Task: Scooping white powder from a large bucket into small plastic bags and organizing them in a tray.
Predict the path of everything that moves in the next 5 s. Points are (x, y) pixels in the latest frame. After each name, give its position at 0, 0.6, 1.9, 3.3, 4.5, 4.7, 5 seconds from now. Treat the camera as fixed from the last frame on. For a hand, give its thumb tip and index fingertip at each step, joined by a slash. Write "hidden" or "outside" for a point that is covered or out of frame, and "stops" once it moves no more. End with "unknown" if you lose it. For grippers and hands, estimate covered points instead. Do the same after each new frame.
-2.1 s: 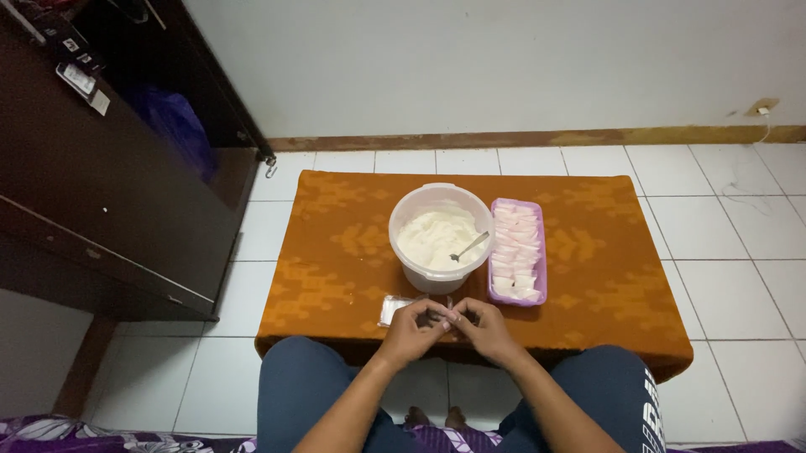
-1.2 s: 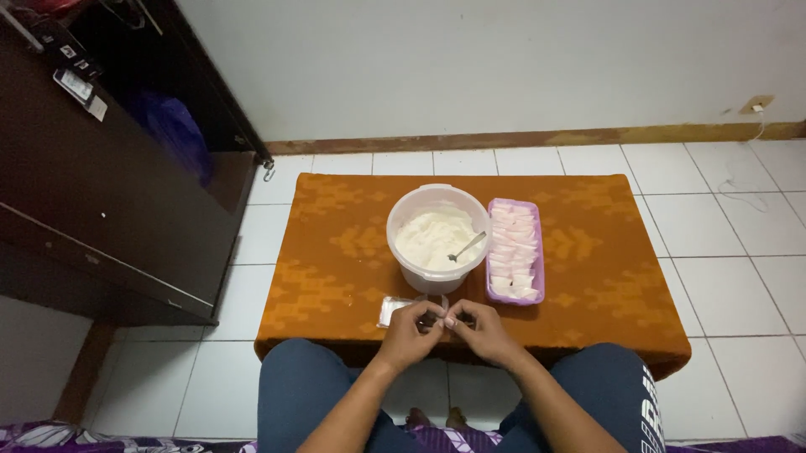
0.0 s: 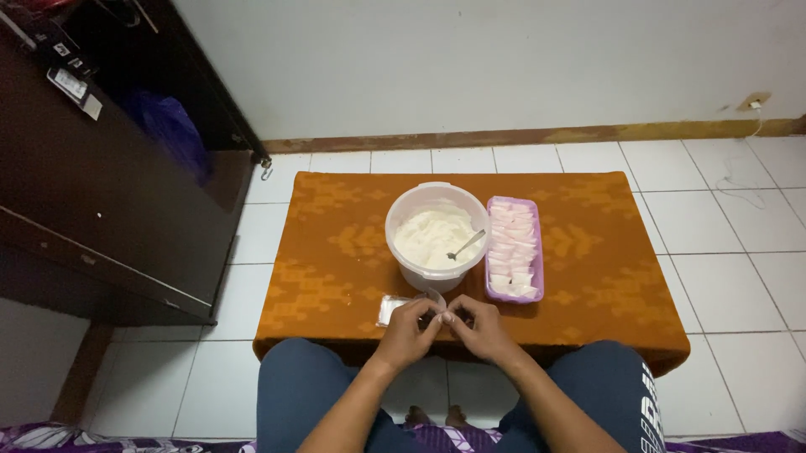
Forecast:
small clear plastic bag: (436, 303) (433, 309) (429, 312) (438, 317) (437, 306) (433, 305) (427, 289)
left hand: (441, 318)/(443, 316) (439, 319)/(439, 318) (430, 313)/(427, 326) (434, 306)/(446, 306) (445, 319)/(442, 290) (442, 315)/(440, 293) (444, 295)/(439, 267)
right hand: (448, 316)/(449, 317) (447, 314)/(442, 319) (449, 322)/(440, 316) (448, 319)/(438, 314) (442, 316)/(441, 316) (457, 302)/(456, 293) (476, 255)/(489, 231)

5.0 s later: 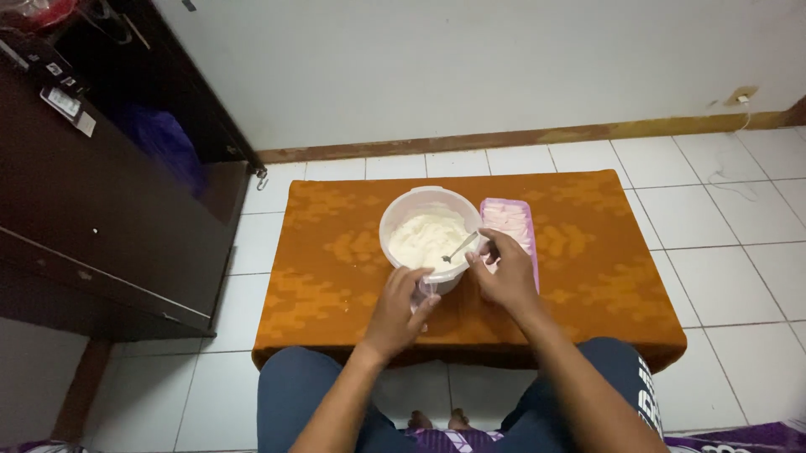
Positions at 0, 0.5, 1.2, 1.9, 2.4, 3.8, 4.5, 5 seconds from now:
small clear plastic bag: (422, 293) (421, 220) (424, 218) (431, 226) (431, 231) stops
metal spoon: (461, 247) (451, 252) (461, 248) (491, 235) (497, 208) (456, 226) (454, 229) (464, 222)
left hand: (438, 299)/(433, 271) (437, 228)/(427, 207) (440, 227)/(434, 210) (444, 237)/(440, 218) (445, 245)/(440, 220) (447, 252)/(439, 228) stops
right hand: (470, 258)/(481, 233) (451, 254)/(446, 249) (475, 238)/(467, 241) (517, 227)/(505, 226) (523, 197)/(511, 198) (466, 226)/(458, 221) (464, 232)/(455, 227) (478, 223)/(470, 221)

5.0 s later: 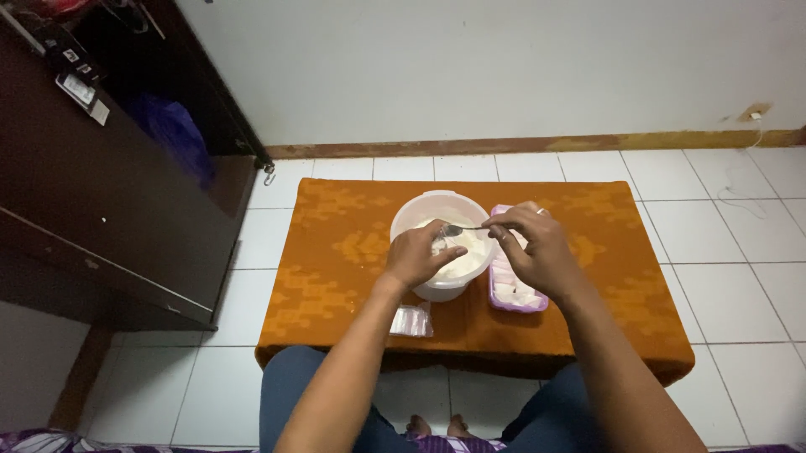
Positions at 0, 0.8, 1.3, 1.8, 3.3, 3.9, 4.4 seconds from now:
metal spoon: (480, 228) (491, 216) (460, 249) (493, 247) (506, 232) (514, 214) (482, 219)
right hand: (493, 230)/(485, 226) (515, 214)/(506, 214) (463, 253)/(459, 249) (517, 238)/(505, 239) (530, 221)/(520, 221) (540, 202)/(529, 202) (501, 207)/(491, 210)

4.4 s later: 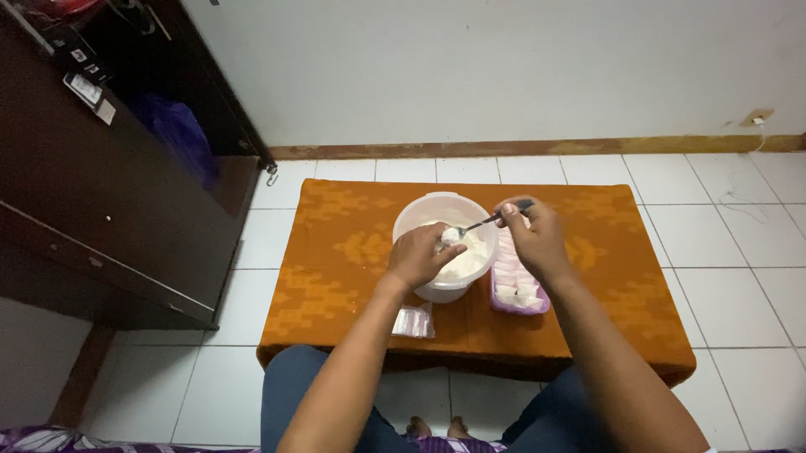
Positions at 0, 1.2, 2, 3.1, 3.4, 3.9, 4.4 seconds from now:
metal spoon: (486, 220) (473, 252) (513, 231) (477, 223) (466, 235) (478, 239) hidden
right hand: (505, 208)/(495, 212) (481, 247)/(476, 246) (541, 222)/(531, 219) (492, 212)/(483, 213) (476, 240)/(465, 236) (484, 238)/(481, 231) (458, 243)/(456, 232)

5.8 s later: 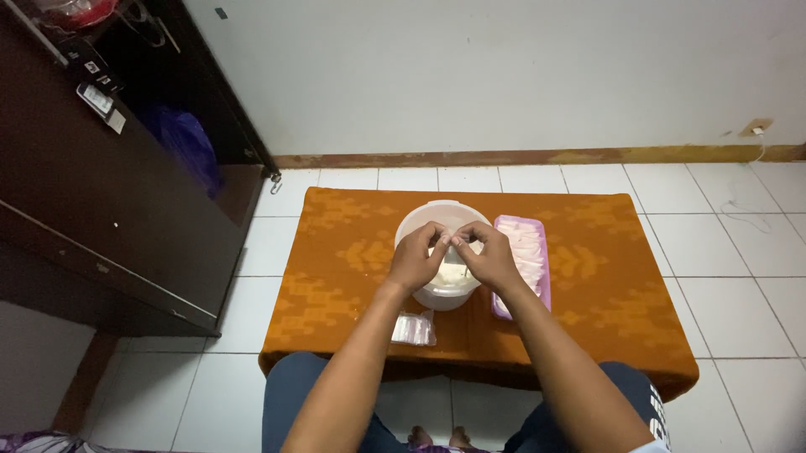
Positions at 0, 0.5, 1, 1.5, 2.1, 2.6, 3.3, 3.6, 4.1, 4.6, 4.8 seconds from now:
small clear plastic bag: (450, 248) (452, 248) (530, 229) (533, 293) (524, 293) (526, 295) stops
left hand: (449, 240)/(447, 242) (448, 239)/(446, 240) (453, 241)/(445, 233) (455, 243)/(447, 236) (452, 247)/(447, 238) (446, 241)/(442, 248) (416, 345)/(412, 321) (420, 342)/(422, 317) (420, 339)/(422, 319) stops
right hand: (455, 241)/(455, 238) (459, 240)/(458, 240) (541, 218)/(542, 215) (541, 294)/(534, 281) (528, 293)/(523, 279) (519, 283)/(514, 269) (432, 334)/(430, 327) (432, 332)/(432, 322) (435, 336)/(434, 328) (440, 335)/(434, 327) (433, 340)/(430, 331)

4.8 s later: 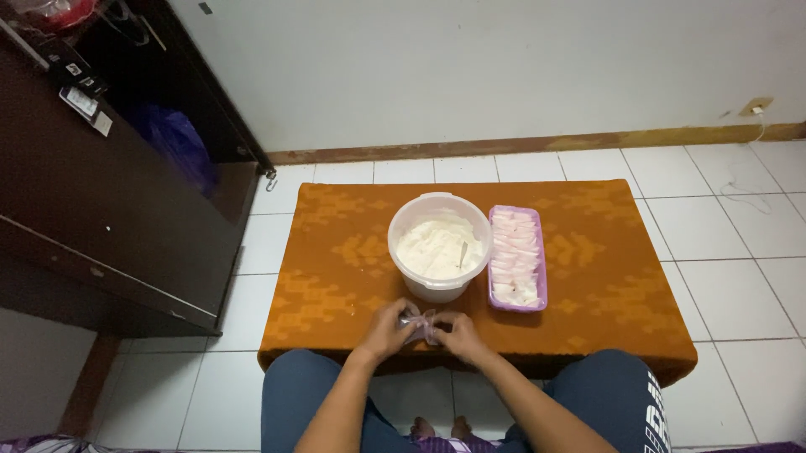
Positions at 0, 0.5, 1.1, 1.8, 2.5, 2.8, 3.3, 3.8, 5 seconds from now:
stack of empty plastic bags: (417, 326) (418, 327) (419, 328) (424, 325) (408, 314) (397, 320) stops
small clear plastic bag: hidden hidden hidden (437, 323) (457, 308) (449, 323) (449, 330) stops
left hand: (417, 327)/(416, 316) (416, 326)/(419, 315) (421, 331)/(420, 318) (431, 336)/(427, 316) (401, 321)/(402, 309) (441, 325)/(441, 321) (441, 327)/(443, 327) (443, 338)/(442, 339) (449, 335)/(444, 339)
right hand: (429, 333)/(427, 324) (428, 330)/(426, 325) (430, 330)/(429, 328) (437, 322)/(435, 322) (453, 316)/(451, 308) (446, 330)/(447, 317) (452, 324)/(456, 309) (451, 333)/(454, 323) (451, 335)/(444, 326)

